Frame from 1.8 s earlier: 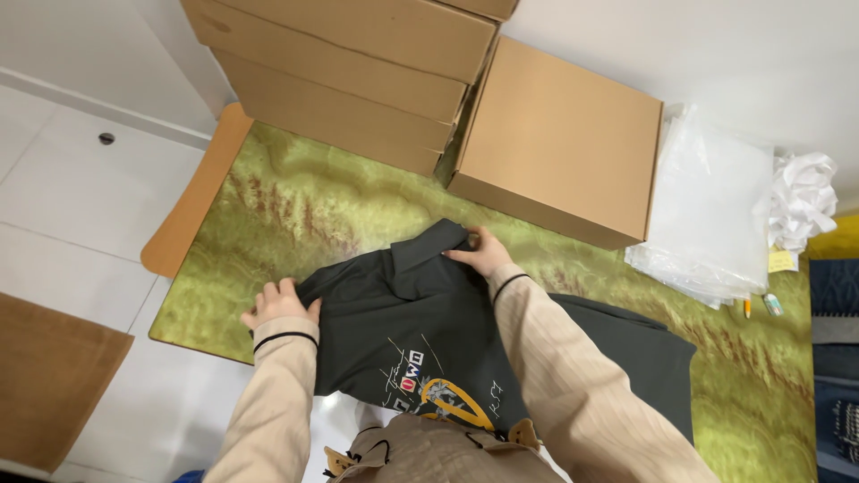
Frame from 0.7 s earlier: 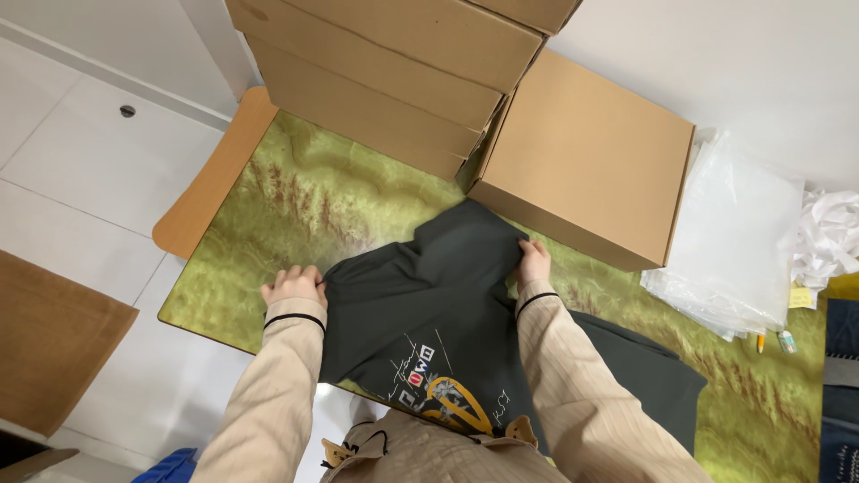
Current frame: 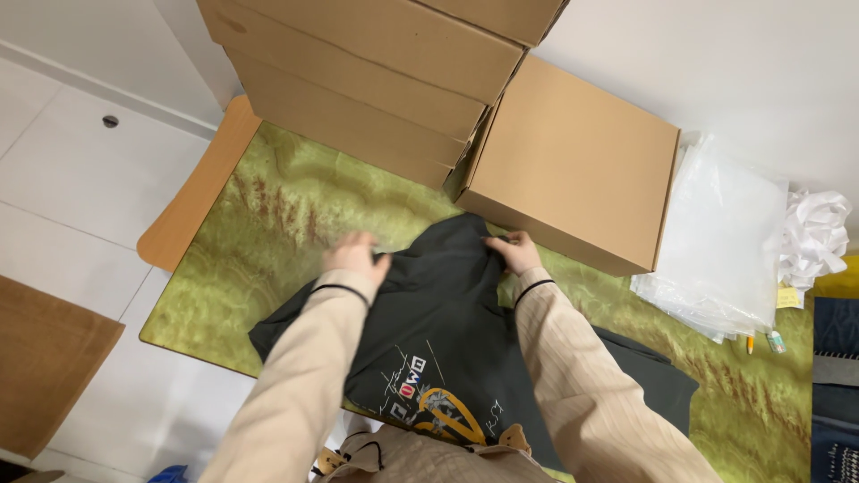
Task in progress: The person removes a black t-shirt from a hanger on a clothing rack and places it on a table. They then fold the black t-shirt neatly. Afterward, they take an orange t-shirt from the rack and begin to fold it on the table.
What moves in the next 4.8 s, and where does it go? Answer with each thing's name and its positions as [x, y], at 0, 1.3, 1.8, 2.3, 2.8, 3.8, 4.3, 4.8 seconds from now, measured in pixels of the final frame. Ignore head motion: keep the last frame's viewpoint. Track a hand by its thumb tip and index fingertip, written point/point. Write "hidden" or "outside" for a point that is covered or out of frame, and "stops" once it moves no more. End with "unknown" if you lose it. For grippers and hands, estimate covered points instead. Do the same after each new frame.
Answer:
black printed t-shirt: [443, 346] [467, 337] [434, 353] [417, 342] [473, 350] [474, 369] [485, 365] [473, 359]
left hand: [387, 257]/[375, 246] [359, 348]/[366, 336] [321, 320]/[276, 320] [312, 317]/[290, 315] [412, 380]/[414, 347] [367, 327]/[356, 306] [405, 340]/[396, 326] [394, 331]/[364, 305]
right hand: [482, 242]/[502, 241] [469, 353]/[468, 337] [412, 320]/[408, 304] [332, 265]/[327, 253] [450, 271]/[445, 268] [409, 257]/[393, 242] [456, 293]/[453, 272] [437, 281]/[399, 259]

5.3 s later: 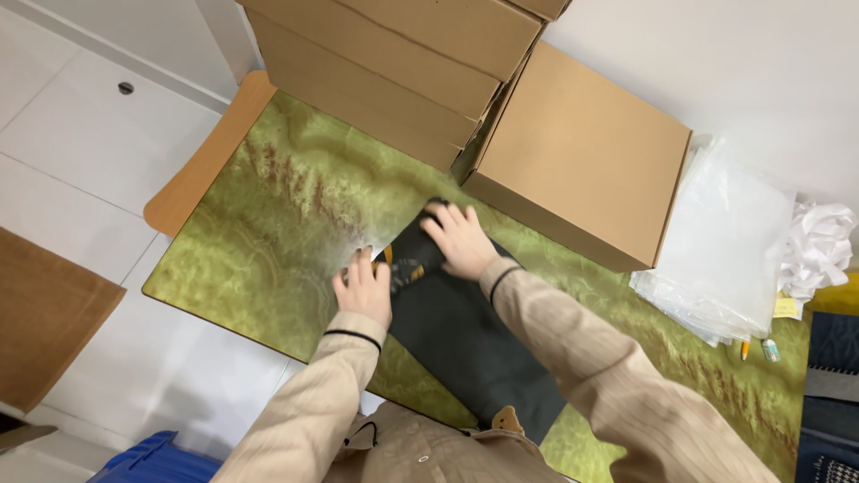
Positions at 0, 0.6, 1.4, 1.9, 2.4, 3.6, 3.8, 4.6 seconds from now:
black printed t-shirt: [459, 322] [468, 324] [459, 302] [472, 313] [446, 291] [457, 289] [460, 299] [465, 302]
left hand: [385, 283]/[381, 271] [393, 303]/[373, 273] [437, 336]/[431, 294] [422, 305]/[396, 263] [399, 258]/[403, 251] [417, 299]/[425, 277] [430, 324]/[439, 309] [438, 326]/[416, 290]
right hand: [449, 265]/[425, 227] [459, 265]/[423, 232] [475, 284]/[470, 249] [473, 263]/[439, 225] [460, 256]/[450, 220] [474, 285]/[464, 247] [480, 323]/[471, 274] [483, 294]/[518, 267]

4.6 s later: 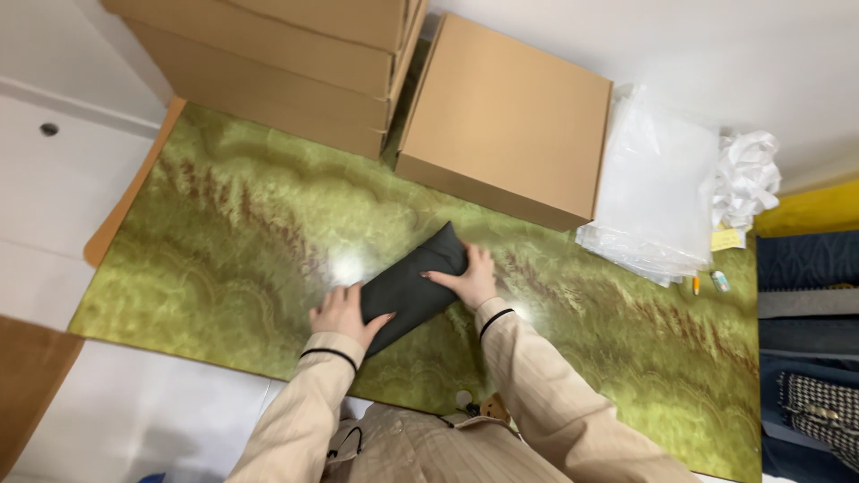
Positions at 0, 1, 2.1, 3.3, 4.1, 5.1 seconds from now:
black printed t-shirt: [407, 288] [405, 283] [174, 160] [264, 151] hidden hidden
left hand: [387, 318]/[360, 286] [377, 294]/[343, 265] [219, 219]/[183, 178] [424, 278]/[420, 238] [588, 387]/[594, 355] outside
right hand: [426, 277]/[459, 245] [425, 275]/[444, 260] [221, 168]/[225, 130] [473, 300]/[497, 274] [659, 437]/[660, 432] unknown

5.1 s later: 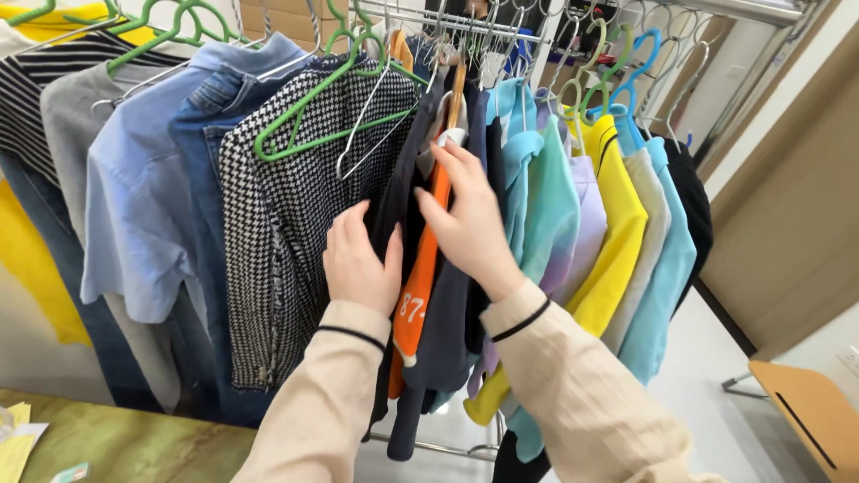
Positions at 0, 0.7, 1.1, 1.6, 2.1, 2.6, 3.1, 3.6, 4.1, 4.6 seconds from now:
orange polo t-shirt with white collar: [419, 282] [421, 276] [432, 278] [439, 284] [455, 387] outside outside outside outside outside
wooden hanger: [456, 97] [449, 95] [450, 86] [446, 101] [465, 216] [520, 416] outside outside outside outside
left hand: [394, 229]/[365, 202] [406, 177]/[397, 161] [396, 176]/[395, 158] [397, 180]/[396, 159] [411, 208]/[370, 164] [448, 417]/[434, 380] outside outside outside outside
right hand: [420, 189]/[432, 145] [432, 130]/[441, 132] [442, 125]/[447, 127] [445, 145]/[452, 149] [470, 280]/[469, 281] [542, 472]/[563, 477] outside outside outside outside

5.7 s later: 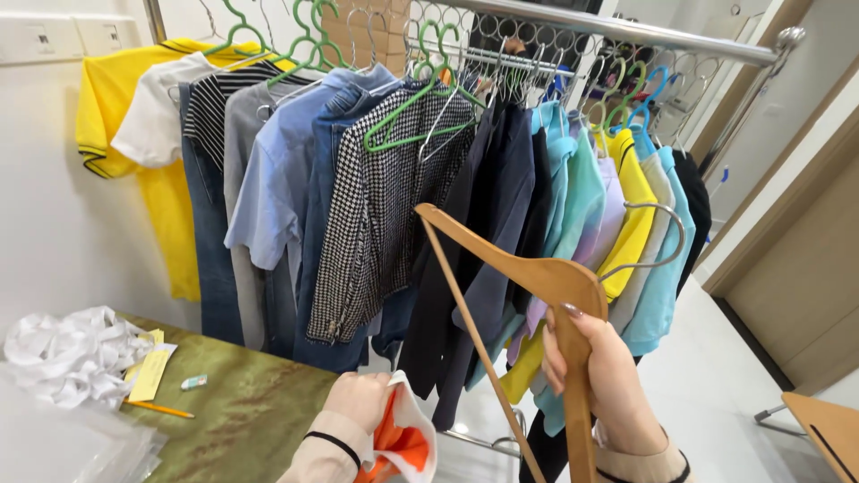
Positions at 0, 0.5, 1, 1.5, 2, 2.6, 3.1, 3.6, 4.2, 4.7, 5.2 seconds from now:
orange polo t-shirt with white collar: [400, 440] [409, 412] [410, 350] [420, 313] [416, 305] [408, 339] [392, 395] outside outside outside outside
wooden hanger: [553, 288] [538, 199] [502, 148] [483, 120] [484, 126] [483, 198] [483, 198] [483, 198] hidden hidden hidden
left hand: [387, 391]/[383, 390] [397, 349]/[390, 350] [409, 311]/[403, 318] [412, 284]/[405, 291] [412, 281]/[404, 290] [399, 270]/[387, 287] [368, 316]/[356, 331] [142, 482]/outside outside outside outside
right hand: [570, 306]/[551, 336] [551, 185]/[534, 216] [499, 103]/[492, 137] [487, 77]/[485, 105] [492, 87]/[483, 110] [490, 199]/[497, 191] [432, 424]/[423, 375] [413, 417]/[404, 417] [308, 355]/[319, 368] [247, 387]/[264, 395] [120, 466]/[129, 472]

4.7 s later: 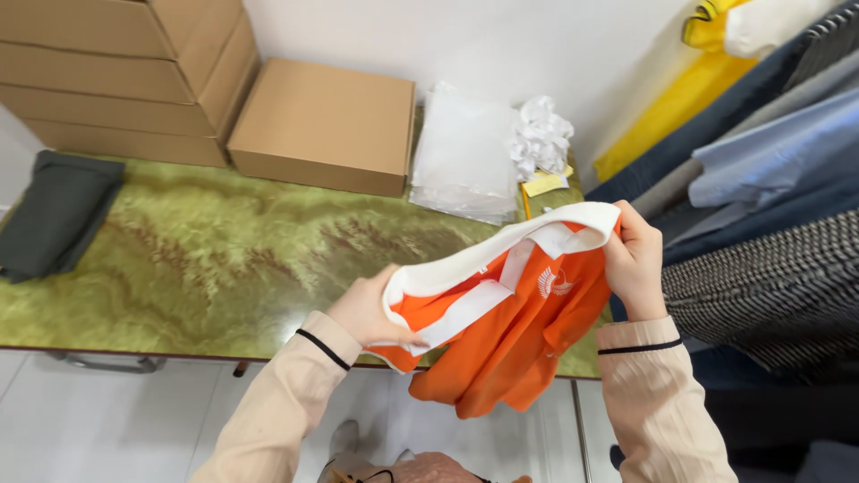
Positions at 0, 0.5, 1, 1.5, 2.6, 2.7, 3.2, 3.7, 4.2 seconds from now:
orange polo t-shirt with white collar: [499, 315] [414, 286] [344, 251] [339, 241] [396, 346] [397, 354] [377, 312] [351, 254] [352, 266]
left hand: [422, 347]/[410, 288] [304, 274]/[299, 271] [241, 229]/[230, 221] [221, 168]/[214, 172] [172, 282]/[137, 317] [164, 290]/[129, 323] [170, 239]/[128, 265] [248, 158]/[236, 165] [261, 219]/[248, 215]
right hand: [602, 217]/[601, 234] [517, 175]/[515, 182] [458, 154]/[463, 158] [473, 158]/[478, 167] [574, 259]/[588, 271] [576, 265]/[586, 272] [544, 235]/[551, 231] [442, 167]/[448, 161] [431, 195]/[440, 192]

